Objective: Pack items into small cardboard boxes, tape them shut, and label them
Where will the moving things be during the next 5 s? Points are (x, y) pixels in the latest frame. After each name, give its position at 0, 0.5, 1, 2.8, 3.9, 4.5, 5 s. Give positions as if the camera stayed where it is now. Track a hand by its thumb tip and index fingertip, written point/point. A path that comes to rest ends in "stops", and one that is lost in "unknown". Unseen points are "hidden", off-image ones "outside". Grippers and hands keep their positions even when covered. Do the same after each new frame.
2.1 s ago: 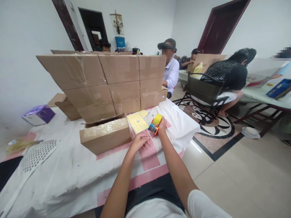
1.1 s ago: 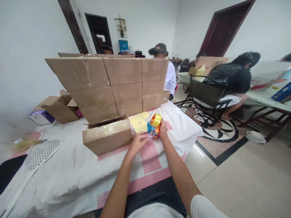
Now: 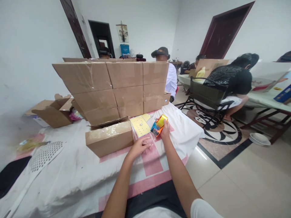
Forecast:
strip of clear tape: hidden (150, 138) (150, 135) (144, 135) (104, 125) (81, 124) (83, 126)
left hand: (151, 144)/(151, 138) (149, 144)/(149, 139) (148, 139)/(149, 144) (143, 133)/(144, 135) (98, 139)/(101, 137) (93, 131)/(92, 124) (84, 133)/(94, 130)
right hand: (165, 119)/(161, 119) (167, 119)/(163, 119) (170, 119)/(166, 120) (164, 115)/(166, 118) (106, 114)/(112, 119) (63, 129)/(74, 128) (72, 128)/(82, 126)

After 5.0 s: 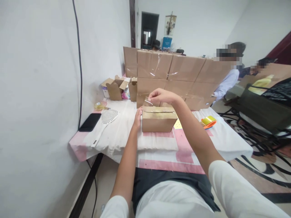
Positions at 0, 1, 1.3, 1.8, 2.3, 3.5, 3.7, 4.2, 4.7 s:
strip of clear tape: (145, 104) (144, 111) (144, 111) (144, 110) (144, 111) stops
right hand: (148, 102)/(152, 103) (145, 109)/(146, 110) (145, 109)/(146, 110) (146, 109)/(147, 110) (145, 109)/(146, 110) (143, 109)/(146, 107) stops

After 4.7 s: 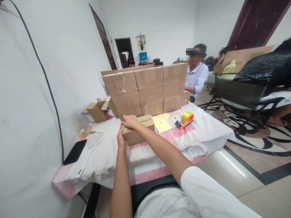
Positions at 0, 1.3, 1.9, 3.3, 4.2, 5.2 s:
left hand: (122, 129)/(121, 123) (122, 131)/(124, 126) (126, 132)/(125, 128) (125, 134)/(121, 129) (124, 134)/(124, 131) (124, 134)/(124, 131)
right hand: (122, 122)/(124, 120) (127, 125)/(124, 125) (143, 130)/(138, 127) (160, 123)/(161, 123) (161, 123)/(161, 123) (161, 119)/(162, 122)

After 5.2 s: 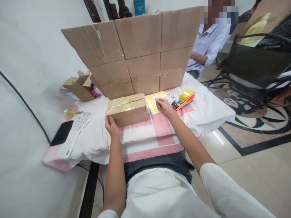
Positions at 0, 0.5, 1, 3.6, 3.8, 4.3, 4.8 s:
small label sticker: (156, 101) (148, 106) (147, 107) (144, 107) (146, 106) (145, 105) hidden
right hand: (155, 99)/(157, 102) (146, 105)/(148, 108) (147, 106)/(149, 109) (147, 111)/(143, 107) (148, 111)/(143, 106) (147, 110)/(142, 103) (146, 111)/(142, 102)

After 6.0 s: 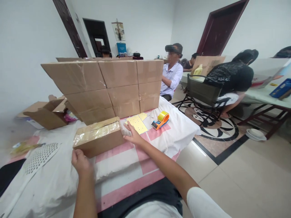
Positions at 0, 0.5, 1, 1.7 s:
small cardboard box: (100, 138) (106, 139) (191, 102) (165, 100)
left hand: (78, 148)/(81, 153) (77, 150)/(81, 145) (82, 146)/(87, 141) (93, 143)/(97, 142)
right hand: (120, 139)/(126, 121) (121, 143)/(129, 117) (190, 112)/(217, 106) (161, 105)/(173, 97)

